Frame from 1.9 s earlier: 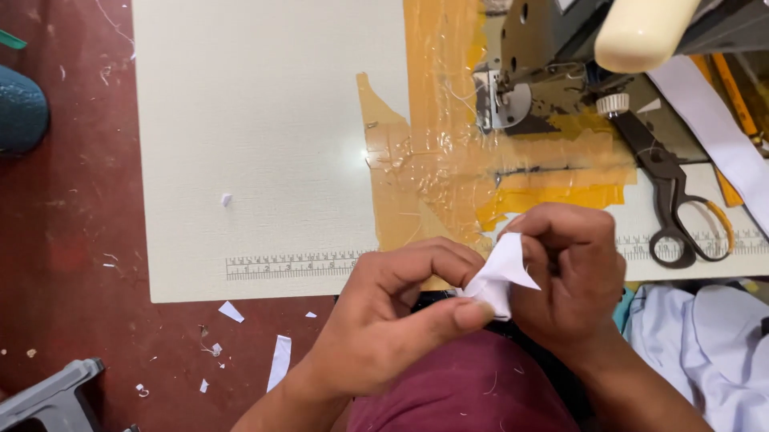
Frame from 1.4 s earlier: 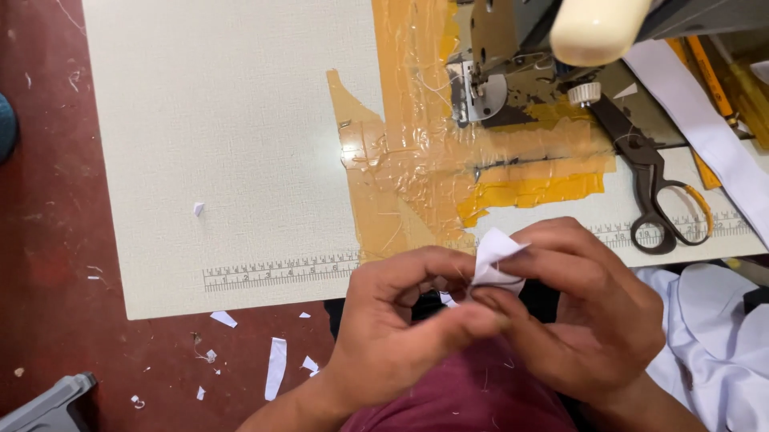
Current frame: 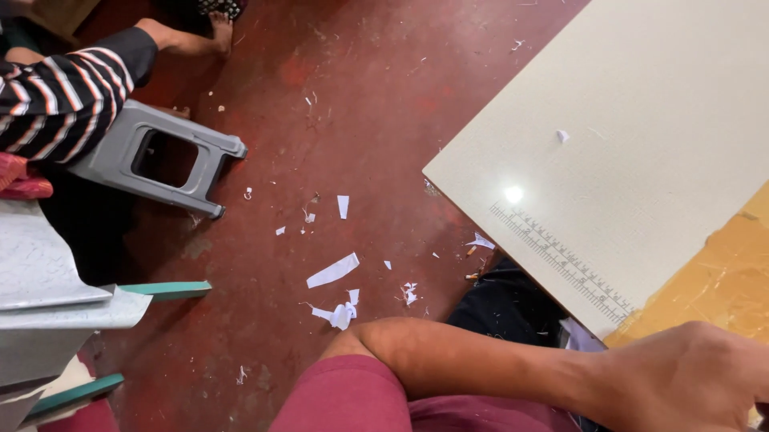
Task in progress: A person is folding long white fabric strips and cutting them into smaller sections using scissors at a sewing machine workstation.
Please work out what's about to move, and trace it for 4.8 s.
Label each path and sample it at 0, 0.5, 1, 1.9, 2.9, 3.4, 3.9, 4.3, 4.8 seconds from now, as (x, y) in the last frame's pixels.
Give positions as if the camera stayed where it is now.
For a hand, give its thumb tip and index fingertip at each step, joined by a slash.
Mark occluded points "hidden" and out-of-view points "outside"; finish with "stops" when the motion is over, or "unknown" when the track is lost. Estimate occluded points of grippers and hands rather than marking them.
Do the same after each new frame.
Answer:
folded white fabric strip with dark thread: (582, 338) outside outside outside outside outside outside outside outside
left hand: (756, 429)/(757, 421) outside (734, 323)/(719, 300) outside outside outside outside/(763, 431) (722, 387)/(716, 363) outside

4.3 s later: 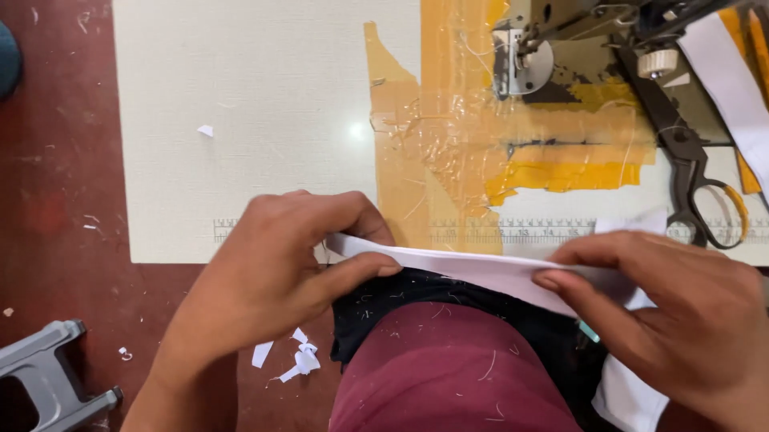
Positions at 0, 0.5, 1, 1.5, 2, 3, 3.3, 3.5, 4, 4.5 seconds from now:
folded white fabric strip with dark thread: (493, 272) (470, 250) (492, 235) (494, 229) (492, 212) (498, 172) (502, 174) (509, 168) (507, 199) (507, 214)
left hand: (399, 269)/(390, 249) (476, 220)/(475, 208) (484, 207)/(480, 159) (498, 185)/(484, 186) (506, 107)/(483, 97) (506, 127)/(502, 57) (507, 119)/(504, 45) (505, 141)/(494, 89) (489, 150)/(487, 134) (493, 141)/(471, 137)
right hand: (542, 280)/(548, 263) (508, 286)/(511, 232) (509, 222)/(513, 224) (508, 247)/(544, 220) (503, 191)/(510, 175) unknown

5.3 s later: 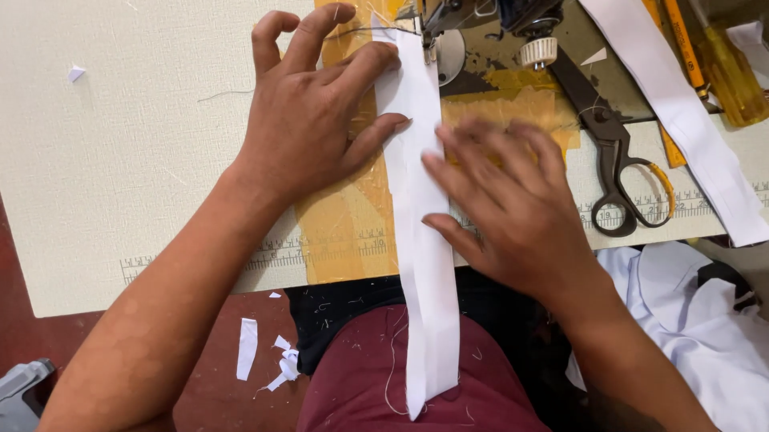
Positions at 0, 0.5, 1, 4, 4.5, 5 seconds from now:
folded white fabric strip with dark thread: (423, 222) (424, 210) (421, 193) (417, 133) (426, 138) (424, 153)
left hand: (410, 118)/(388, 64) (419, 128)/(410, 37) (417, 106)/(410, 12) (414, 68)/outside (415, 116)/(406, 16) (416, 96)/outside
right hand: (428, 223)/(435, 182) (427, 226)/(432, 154) (424, 203)/(434, 133) unknown

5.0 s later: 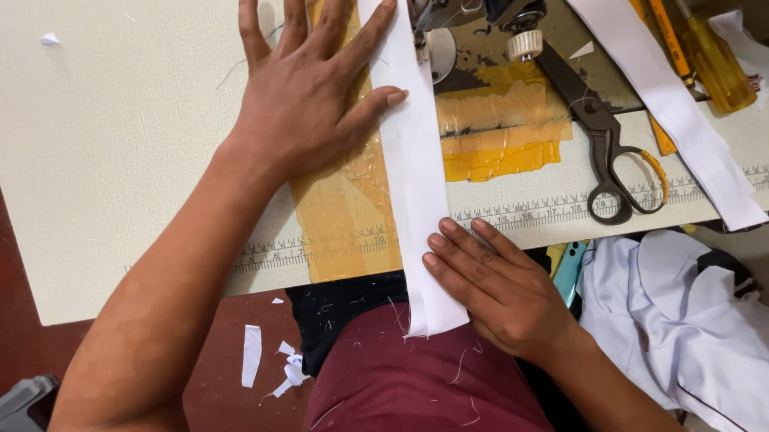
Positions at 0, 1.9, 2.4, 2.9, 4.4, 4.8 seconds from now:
folded white fabric strip with dark thread: (415, 150) (410, 94) (407, 89) (410, 68) stops
right hand: (469, 285)/(427, 258) (471, 239)/(426, 210) unknown

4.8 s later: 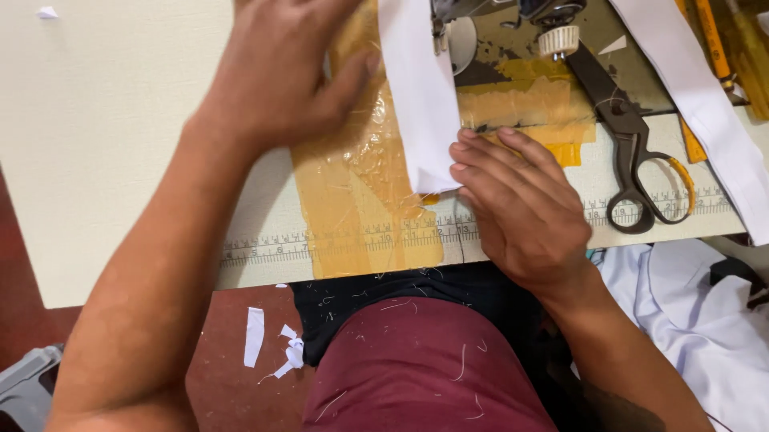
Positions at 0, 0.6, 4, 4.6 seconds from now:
folded white fabric strip with dark thread: (418, 72) (411, 27) stops
left hand: (379, 80)/outside (400, 91)/(403, 91) (398, 47)/outside (380, 154)/(391, 110)
right hand: (456, 190)/(449, 174) (449, 191)/(440, 177) (681, 120)/(683, 90) (469, 139)/(436, 105)

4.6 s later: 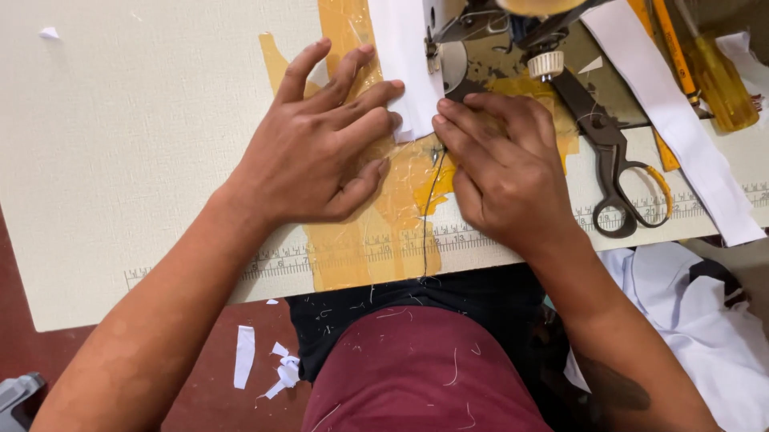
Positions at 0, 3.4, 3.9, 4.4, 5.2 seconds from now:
folded white fabric strip with dark thread: (405, 48) (197, 127) (120, 236) (122, 267) (76, 235)
large black tailor scissors: (603, 132) (603, 132) (586, 170) (576, 193) (544, 214)
left hand: (382, 165)/(391, 123) (199, 185)/(172, 117) (20, 275)/(9, 266) (108, 265)/(96, 270) outside

